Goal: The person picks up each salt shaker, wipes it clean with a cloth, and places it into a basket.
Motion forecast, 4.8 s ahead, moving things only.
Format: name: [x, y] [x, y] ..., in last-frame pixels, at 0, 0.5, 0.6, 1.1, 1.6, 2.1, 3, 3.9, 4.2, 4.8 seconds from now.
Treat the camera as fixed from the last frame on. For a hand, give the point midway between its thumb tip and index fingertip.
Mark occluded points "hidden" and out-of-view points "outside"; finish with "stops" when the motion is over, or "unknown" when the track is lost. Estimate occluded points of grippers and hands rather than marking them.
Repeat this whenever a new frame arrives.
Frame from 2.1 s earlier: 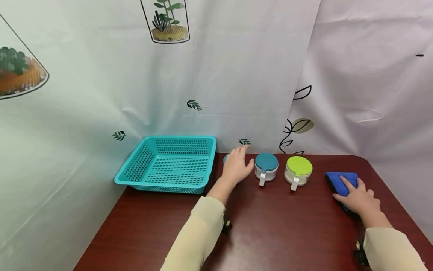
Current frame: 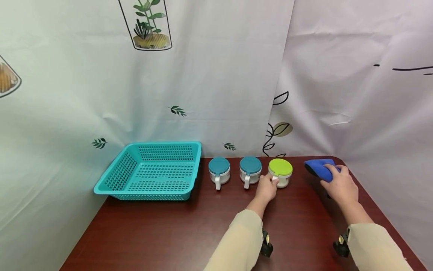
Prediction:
salt shaker with green lid: [280, 172] [283, 167] [280, 162] [264, 151] [252, 147] [254, 149] [249, 141] [252, 143] [251, 145] [254, 148]
blue cleaning cloth: [320, 169] [321, 168] [321, 167] [308, 157] [274, 162] [271, 161] [268, 155] [267, 159] [263, 166] [268, 164]
left hand: [276, 180] [274, 173] [272, 170] [252, 157] [238, 153] [242, 159] [240, 152] [242, 154] [240, 156] [241, 159]
right hand: [324, 174] [326, 173] [325, 172] [312, 163] [279, 170] [273, 164] [264, 162] [264, 166] [261, 173] [265, 169]

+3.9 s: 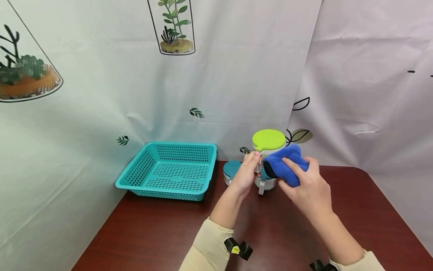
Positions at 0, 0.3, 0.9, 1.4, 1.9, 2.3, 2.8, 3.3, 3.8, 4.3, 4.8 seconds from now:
salt shaker with green lid: [269, 148] [268, 149] [270, 152] [271, 155] [268, 156] [266, 157] [258, 160] [252, 160] [252, 163] stops
blue cleaning cloth: [284, 165] [279, 171] [285, 169] [286, 169] [286, 174] [285, 175] [282, 171] [278, 167] [276, 175] [280, 173] [276, 177]
left hand: [258, 158] [257, 160] [257, 163] [256, 164] [250, 165] [245, 166] [237, 168] [232, 167] [231, 168] [230, 169] [230, 161]
right hand: [281, 171] [277, 179] [282, 175] [283, 175] [285, 181] [286, 184] [282, 179] [277, 171] [275, 178] [279, 176] [275, 181]

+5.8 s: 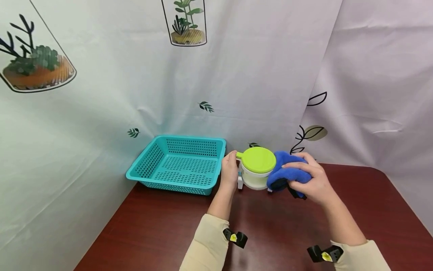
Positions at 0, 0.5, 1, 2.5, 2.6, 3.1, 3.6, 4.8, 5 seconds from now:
salt shaker with green lid: [258, 168] [257, 172] [255, 172] [255, 178] [255, 178] [251, 175] [250, 176] [257, 180] [259, 183]
blue cleaning cloth: [288, 172] [285, 185] [285, 181] [286, 170] [287, 170] [281, 174] [279, 171] [281, 164] [282, 165]
left hand: [235, 157] [232, 158] [232, 159] [232, 164] [232, 164] [227, 161] [227, 163] [234, 164] [236, 165]
right hand: [285, 178] [282, 188] [284, 186] [284, 175] [286, 177] [283, 172] [283, 174] [287, 164] [286, 164]

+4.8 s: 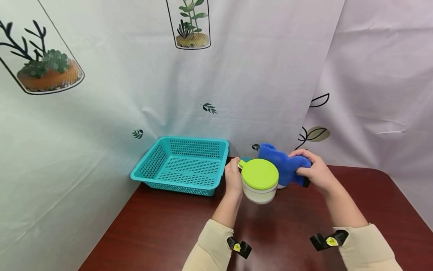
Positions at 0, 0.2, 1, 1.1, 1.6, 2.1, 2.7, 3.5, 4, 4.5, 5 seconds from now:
salt shaker with green lid: [260, 181] [262, 183] [270, 181] [271, 180] [279, 179] [282, 183] [279, 181] [268, 171] [265, 166] [265, 165] [262, 163]
blue cleaning cloth: [284, 165] [285, 165] [288, 161] [289, 161] [284, 153] [289, 155] [286, 155] [293, 158] [294, 164] [294, 170] [294, 180]
left hand: [237, 164] [239, 165] [246, 163] [247, 163] [254, 174] [257, 178] [252, 174] [243, 167] [241, 165] [242, 164] [238, 163]
right hand: [290, 165] [289, 165] [292, 162] [296, 161] [292, 155] [296, 154] [293, 155] [301, 159] [299, 168] [298, 173] [300, 184]

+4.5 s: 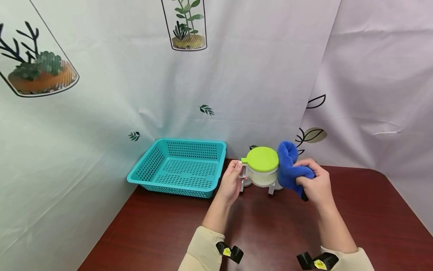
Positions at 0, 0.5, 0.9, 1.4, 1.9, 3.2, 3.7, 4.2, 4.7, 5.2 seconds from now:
salt shaker with green lid: [262, 166] [259, 164] [258, 164] [259, 160] [260, 158] [261, 157] [261, 158] [256, 165] [259, 170] [267, 185]
blue cleaning cloth: [292, 170] [292, 180] [287, 187] [278, 181] [265, 182] [269, 182] [270, 183] [283, 180] [289, 173] [294, 177]
left hand: [239, 165] [235, 164] [234, 164] [237, 164] [238, 165] [240, 166] [239, 166] [231, 167] [233, 171] [241, 177]
right hand: [295, 173] [297, 184] [297, 185] [287, 176] [272, 182] [275, 182] [277, 182] [291, 176] [292, 173] [292, 166]

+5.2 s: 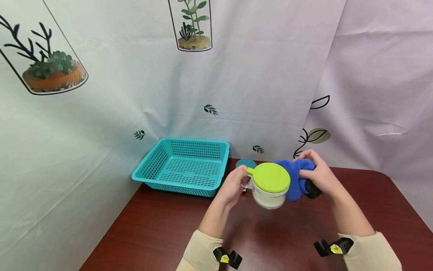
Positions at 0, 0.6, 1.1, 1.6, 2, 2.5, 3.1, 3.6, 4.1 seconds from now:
salt shaker with green lid: [271, 184] [281, 196] [274, 191] [281, 198] [271, 191] [262, 174] [258, 161] [257, 154] [256, 154]
blue cleaning cloth: [297, 177] [283, 166] [294, 172] [285, 169] [291, 171] [293, 173] [285, 173] [272, 176] [273, 175]
left hand: [245, 177] [257, 183] [250, 179] [259, 183] [249, 177] [238, 168] stops
right hand: [295, 166] [285, 162] [290, 165] [281, 167] [288, 165] [295, 164] [292, 168] [279, 172] [279, 169]

